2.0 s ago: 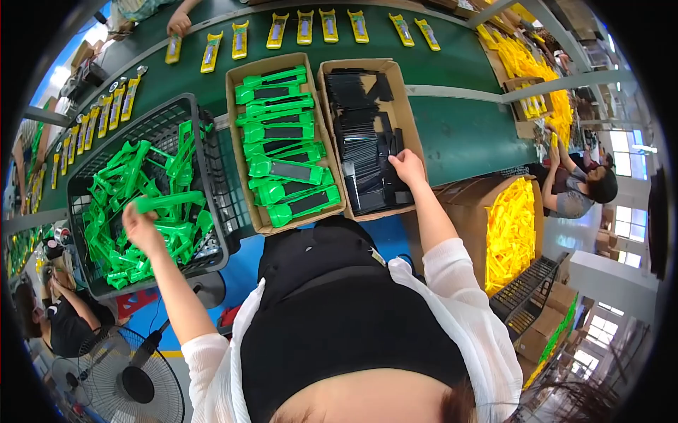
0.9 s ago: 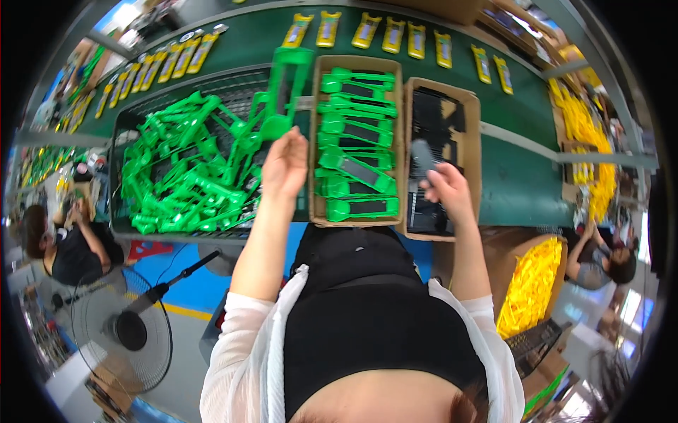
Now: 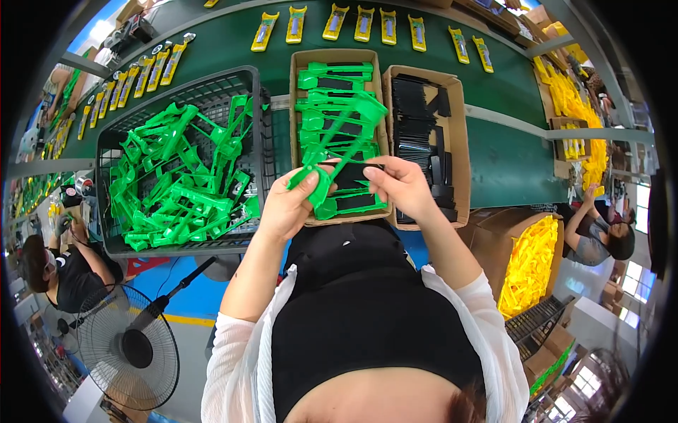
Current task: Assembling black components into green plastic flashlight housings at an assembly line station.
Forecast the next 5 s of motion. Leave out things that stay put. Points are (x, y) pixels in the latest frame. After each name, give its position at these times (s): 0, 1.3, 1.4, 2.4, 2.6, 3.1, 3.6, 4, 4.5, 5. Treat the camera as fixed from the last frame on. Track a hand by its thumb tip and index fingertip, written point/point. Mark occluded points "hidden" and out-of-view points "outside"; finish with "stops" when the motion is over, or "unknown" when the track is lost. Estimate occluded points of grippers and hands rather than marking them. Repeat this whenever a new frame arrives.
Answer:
green flashlight housing: (339, 145) (353, 143) (354, 143) (287, 140) (284, 136) (283, 132) (289, 131) (296, 131) (335, 161) (349, 194)
black rectangular panel: (358, 172) (361, 172) (357, 171) (348, 164) (348, 164) (346, 161) (352, 163) (355, 163) (382, 167) (362, 191)
left hand: (313, 173)/(329, 169) (323, 179)/(330, 163) (324, 183)/(331, 161) (315, 150)/(293, 146) (318, 149)/(294, 146) (321, 152)/(298, 146) (323, 150)/(302, 145) (328, 151)/(308, 145) (318, 168)/(317, 158) (327, 187)/(330, 185)
right hand: (368, 172)/(363, 167) (369, 176)/(368, 184) (369, 176)/(367, 185) (365, 183)/(362, 179) (363, 183)/(360, 179) (364, 179)/(361, 181) (367, 179)/(362, 183) (371, 178)/(367, 182) (404, 174)/(407, 189) (382, 190)/(394, 204)

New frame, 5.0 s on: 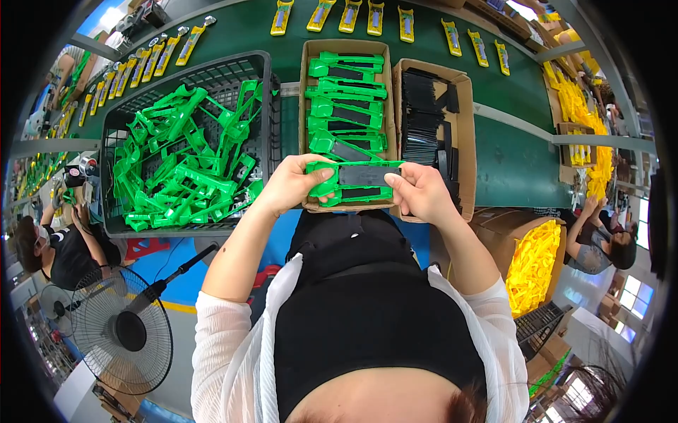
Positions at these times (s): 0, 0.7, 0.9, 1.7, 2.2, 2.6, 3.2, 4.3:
green flashlight housing: (355, 180) (358, 177) (355, 177) (351, 177) (355, 176) (362, 180) (349, 125) (351, 118)
black rectangular panel: (369, 177) (368, 173) (364, 173) (357, 175) (360, 176) (372, 180) (359, 126) (358, 119)
left hand: (333, 171)/(337, 169) (337, 172)/(339, 169) (334, 171)/(337, 169) (331, 177)/(334, 173) (343, 176)/(335, 175) (375, 177)/(363, 175) (366, 131)/(359, 124) (261, 99)/(253, 95)
right hand: (389, 177)/(400, 192) (387, 174)/(396, 186) (382, 172)/(392, 183) (382, 170)/(401, 167) (376, 173)/(388, 171) (370, 193)/(388, 170) (413, 157)/(421, 146) (413, 167)/(421, 174)

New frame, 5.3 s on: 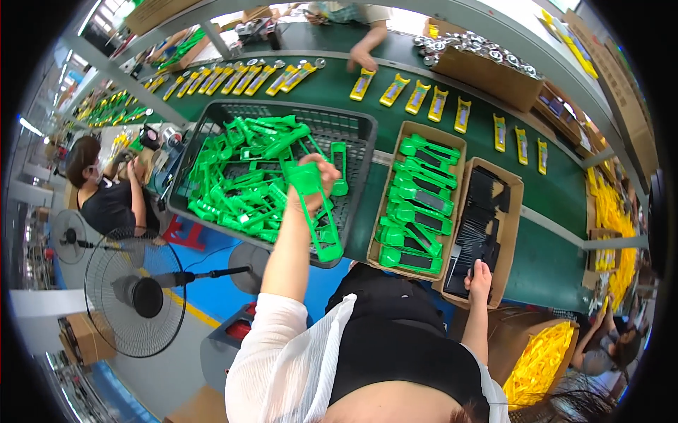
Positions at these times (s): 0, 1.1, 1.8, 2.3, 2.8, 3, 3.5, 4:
green flashlight housing: (316, 209) (373, 150) (414, 240) (414, 242) (407, 251) (406, 234) (411, 238) (411, 238)
black rectangular panel: (474, 269) (448, 230) (425, 241) (419, 242) (418, 254) (416, 238) stops
green flashlight housing: (339, 169) (339, 169) (339, 169) (339, 169) (339, 169) (339, 169) (339, 169) (335, 154)
left hand: (312, 171)/(318, 155) (364, 183)/(364, 177) (404, 230)/(407, 230) (399, 234)/(402, 234) (423, 258)/(410, 252) (408, 263)/(416, 234) (384, 188)/(383, 180) (326, 174)/(327, 174)
right hand: (479, 259)/(473, 265) (452, 239)/(453, 244) (445, 242)/(450, 249) (434, 241)/(452, 234) (416, 263)/(436, 251) (437, 253)/(442, 254) (483, 254)/(492, 255) (486, 259)/(484, 265)

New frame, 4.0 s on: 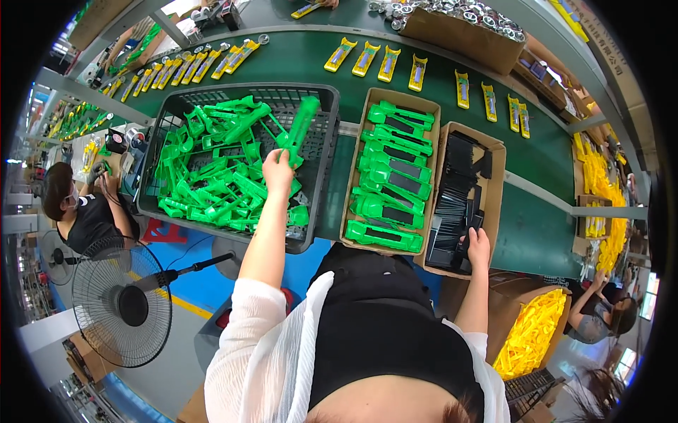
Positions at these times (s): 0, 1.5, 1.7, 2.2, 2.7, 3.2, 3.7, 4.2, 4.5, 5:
green flashlight housing: (299, 130) (365, 161) (384, 200) (383, 216) (385, 219) (390, 224) (396, 222) (401, 170) stops
black rectangular panel: (474, 225) (400, 210) (402, 217) (395, 217) (395, 219) (394, 227) (406, 225) (408, 173) stops
bunch of green flashlight housings: (217, 164) (217, 164) (217, 164) (217, 164) (217, 164) (217, 164) (217, 164) (217, 164) (225, 170) (252, 168)
left hand: (290, 153)/(292, 153) (357, 190)/(367, 184) (360, 204)/(364, 198) (362, 210)/(365, 209) (368, 213)/(372, 212) (383, 232)/(369, 224) (412, 228)/(396, 222) (398, 218)/(406, 193) (252, 147)/(230, 143) (287, 147)/(272, 144)
right hand: (471, 229)/(470, 235) (421, 215)/(421, 220) (425, 219)/(426, 225) (413, 218)/(420, 228) (411, 219)/(420, 228) (405, 226)/(416, 226) (401, 240)/(422, 219) (466, 211)/(472, 217) (467, 229)/(473, 227) (470, 231)/(475, 228)

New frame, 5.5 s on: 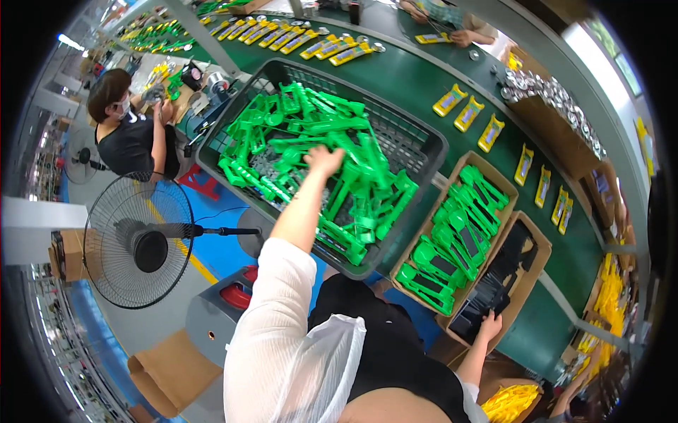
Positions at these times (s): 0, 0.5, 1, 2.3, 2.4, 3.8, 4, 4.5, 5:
bunch of green flashlight housings: (323, 169) (322, 165) (336, 170) (362, 182) (360, 181) (343, 178) (357, 181) stops
green flashlight housing: hidden hidden hidden hidden hidden (302, 147) (334, 140) (463, 249) (487, 311)
black rectangular panel: (498, 306) (498, 314) (488, 302) (476, 336) (478, 331) (487, 306) (489, 298) (494, 294) (490, 305)
left hand: (344, 151)/(321, 146) (270, 128)/(246, 124) (289, 111)/(273, 113) (382, 158)/(371, 148) (386, 165)/(373, 151) (299, 158)/(284, 144) (338, 165)/(331, 144) (434, 258)/(455, 230) (482, 277)/(479, 275)
right hand: (493, 311)/(492, 312) (492, 321)/(496, 322) (474, 308)/(481, 309) (463, 334)/(463, 330) (466, 331)/(466, 327) (477, 311)/(477, 306) (479, 303)/(479, 297) (487, 301)/(484, 288) (489, 314)/(485, 311)

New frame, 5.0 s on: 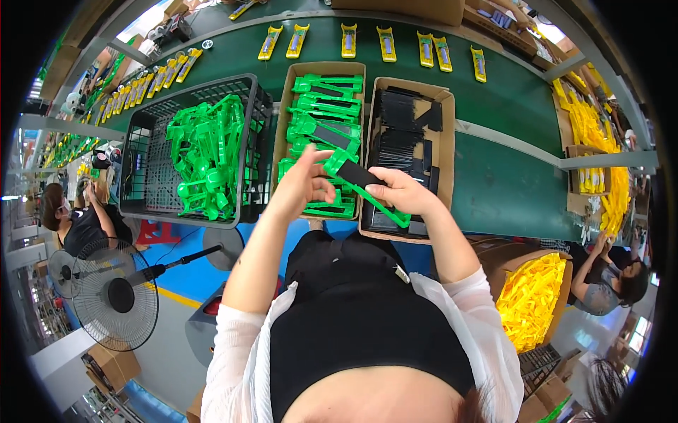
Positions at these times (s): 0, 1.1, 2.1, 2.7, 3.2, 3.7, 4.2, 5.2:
green flashlight housing: (363, 185) (317, 151) (319, 191) (325, 192) (333, 189) (321, 165) (312, 171) (302, 184)
black rectangular panel: (362, 178) (335, 173) (329, 190) (330, 189) (334, 192) (323, 179) (310, 162) (308, 185)
left hand: (318, 154)/(334, 157) (295, 175)/(311, 170) (288, 188)/(294, 185) (293, 190)/(299, 185) (311, 191)/(302, 185) (318, 159)/(314, 171) (306, 152)/(304, 172) (215, 186)/(206, 156)
right hand: (365, 187)/(364, 188) (351, 167)/(339, 163) (335, 186)/(345, 198) (339, 186)/(359, 181) (342, 187)/(358, 188) (347, 184)/(339, 171) (412, 189)/(410, 192) (430, 185)/(435, 187)

